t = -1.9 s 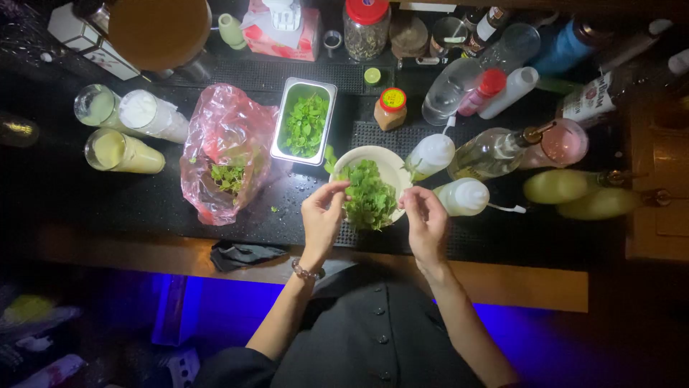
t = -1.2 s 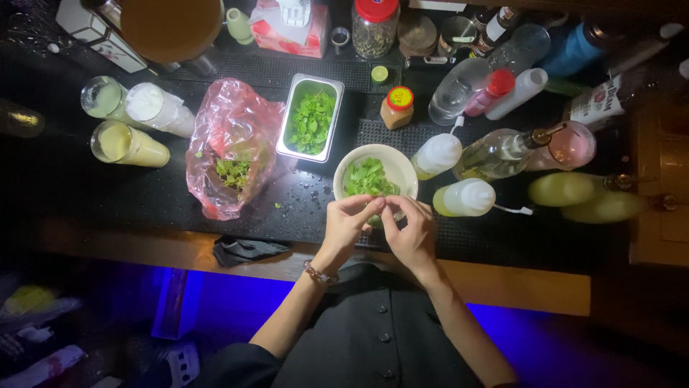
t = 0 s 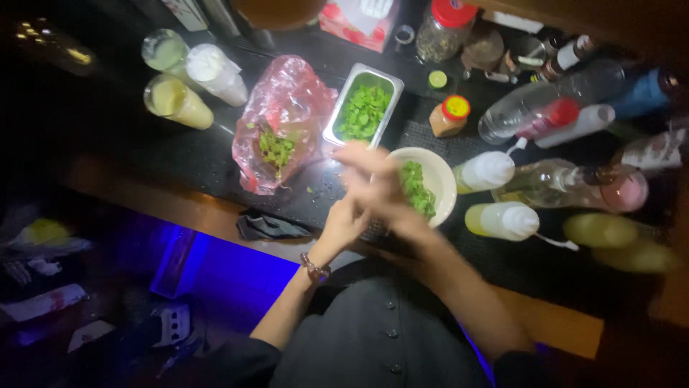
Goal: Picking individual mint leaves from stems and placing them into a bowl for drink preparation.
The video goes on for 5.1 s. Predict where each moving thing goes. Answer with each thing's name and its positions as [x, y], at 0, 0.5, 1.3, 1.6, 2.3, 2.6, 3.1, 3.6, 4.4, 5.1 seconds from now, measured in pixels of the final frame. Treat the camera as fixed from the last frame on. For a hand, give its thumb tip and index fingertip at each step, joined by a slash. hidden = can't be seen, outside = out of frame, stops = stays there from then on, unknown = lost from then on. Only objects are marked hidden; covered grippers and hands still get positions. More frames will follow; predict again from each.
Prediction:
wilted mint sprig: hidden hidden hidden hidden [273, 147] [260, 139] [256, 140] [258, 167] [339, 172] [339, 172]
green mint sprig: [405, 207] [407, 209] [407, 208] [400, 138] hidden hidden hidden hidden hidden hidden
left hand: [388, 219]/[387, 199] [400, 219]/[402, 208] [401, 213]/[405, 209] [323, 179]/[327, 176] [267, 143]/[268, 128] [265, 148]/[262, 129] [259, 156]/[255, 145] [269, 176]/[278, 167] [290, 184]/[306, 175] [275, 151]/[283, 143]
right hand: [339, 181]/[337, 175] [418, 209]/[414, 201] [417, 194]/[416, 194] [406, 121]/[414, 109] [309, 189]/[306, 186] [313, 190]/[306, 187] [285, 157]/[275, 144] [294, 173]/[298, 156] [438, 235]/[441, 240] [431, 211]/[436, 209]

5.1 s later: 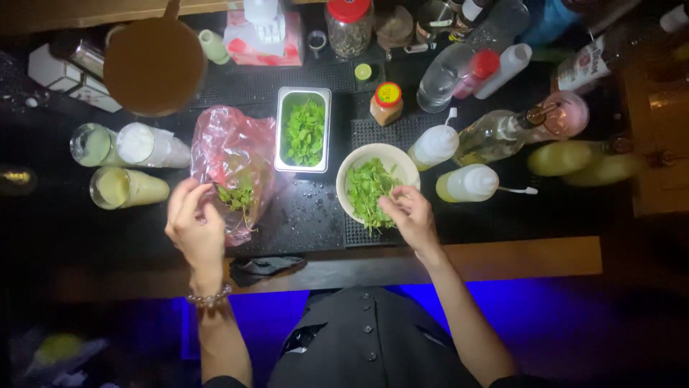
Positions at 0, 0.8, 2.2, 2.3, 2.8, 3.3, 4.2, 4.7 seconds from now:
mint sprig with thin stem: hidden [375, 209] [392, 209] [390, 209] [379, 209] [369, 215] [387, 195] [392, 196]
left hand: [209, 198]/[212, 188] [371, 204]/[372, 202] [382, 220]/[383, 216] [383, 218]/[384, 219] [305, 157]/[300, 134] [340, 231]/[340, 225] [327, 223]/[322, 218] [370, 197]/[375, 190]
right hand: [380, 199]/[388, 194] [376, 241]/[390, 217] [397, 219]/[407, 217] [395, 220]/[404, 218] [386, 220]/[391, 207] [367, 229]/[367, 213] [396, 190]/[399, 187] [413, 196]/[419, 190]

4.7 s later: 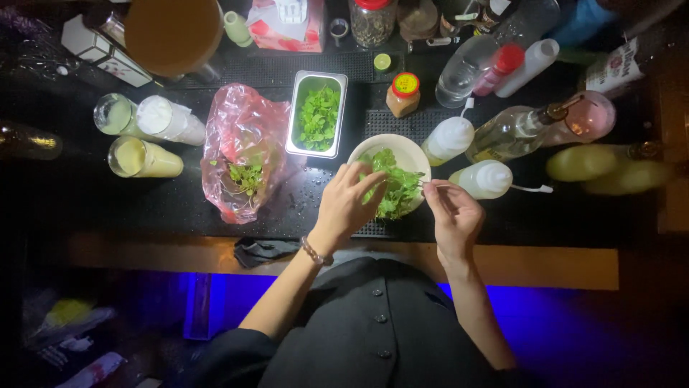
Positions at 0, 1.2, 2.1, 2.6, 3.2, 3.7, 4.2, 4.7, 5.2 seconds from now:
mint sprig with thin stem: [404, 183] [406, 188] [404, 187] [404, 195] [400, 198] [410, 185] [406, 185] [412, 184] [253, 182]
left hand: [382, 182]/[387, 176] [391, 192]/[393, 185] [348, 135]/[340, 105] [405, 203]/[407, 195] [373, 186]/[377, 179] [326, 116]/[324, 108] [324, 122]/[325, 113] [339, 129]/[338, 124] [271, 193]/[261, 181]
right hand: [424, 185]/[432, 180] [423, 190]/[431, 185] [431, 192]/[433, 186] [416, 197]/[424, 191] [410, 206]/[410, 204] [430, 194]/[435, 186] [426, 197]/[431, 189] [428, 196]/[435, 188] [382, 225]/[381, 216]

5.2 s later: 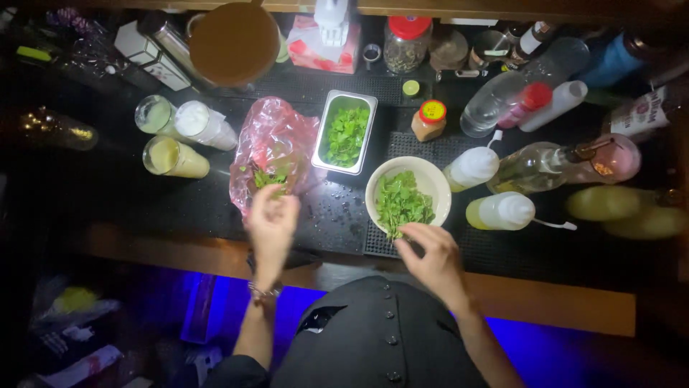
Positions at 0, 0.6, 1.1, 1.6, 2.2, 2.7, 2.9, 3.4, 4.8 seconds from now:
leafy mint sprig tip: hidden hidden hidden [404, 218] [403, 219] [401, 221] [394, 219] [369, 131] [343, 164]
left hand: [292, 199]/[283, 187] [251, 180]/[267, 169] [394, 216]/[395, 220] [398, 217]/[398, 222] [391, 220]/[391, 214] [392, 225]/[395, 220] [388, 219]/[389, 223] [312, 204]/[310, 201] [413, 222]/[414, 208]
right hand: [398, 241]/[398, 232] [409, 221]/[404, 218] [422, 211]/[422, 204] [402, 239]/[401, 232] [419, 219]/[415, 212] [405, 223]/[407, 219] [400, 220]/[400, 216] [374, 125]/[376, 122] [435, 214]/[436, 208]

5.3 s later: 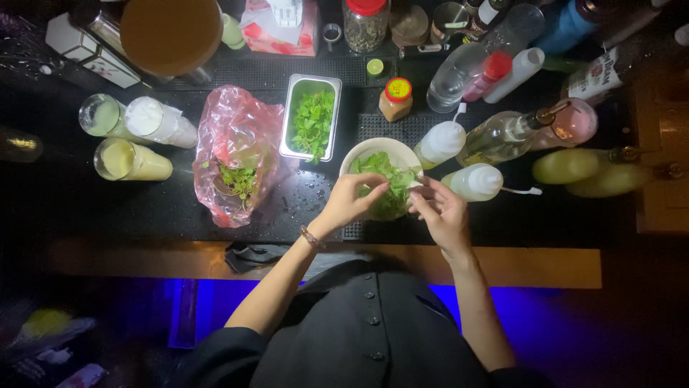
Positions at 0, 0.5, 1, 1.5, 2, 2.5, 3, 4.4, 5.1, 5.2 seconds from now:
small mint sprig: [403, 181] [381, 163] [380, 177] [380, 163] [329, 169] [313, 163] [337, 172] [311, 107] hidden hidden
left hand: [388, 188]/[388, 184] [379, 179]/[386, 175] [373, 163]/[372, 158] [383, 173]/[368, 152] [337, 181]/[317, 164] [311, 173]/[308, 162] [334, 182]/[329, 172] [224, 180]/[228, 167] [273, 165]/[275, 162] [258, 166]/[257, 161]
right hand: [411, 197]/[419, 178] [384, 192]/[393, 184] [391, 201]/[393, 201] [392, 186]/[394, 184] [376, 139]/[379, 135] [319, 167]/[315, 141] [340, 191]/[338, 182] [297, 135]/[294, 128] [316, 138]/[323, 136] [314, 154]/[323, 146]

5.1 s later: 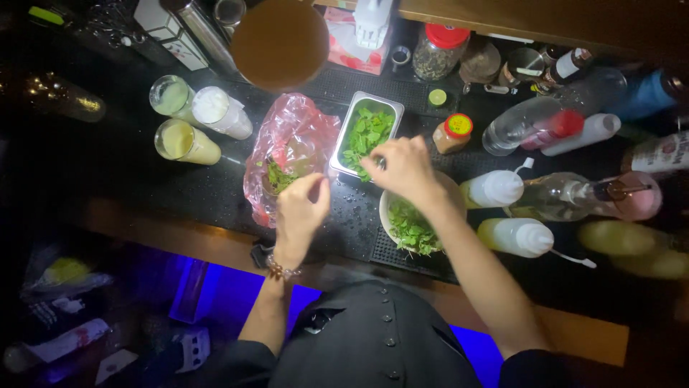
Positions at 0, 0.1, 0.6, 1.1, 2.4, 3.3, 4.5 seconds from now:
left hand: [325, 182]/[327, 178] [310, 179]/[310, 174] [275, 184]/[277, 173] [346, 198]/[346, 192] [419, 233]/[423, 228] [421, 240]/[425, 237] [285, 186]/[287, 173]
right hand: [367, 160]/[374, 160] [360, 174]/[370, 167] [380, 136]/[382, 138] [419, 227]/[424, 225] [440, 231]/[437, 227] [436, 234]/[438, 233] [419, 240]/[419, 237]

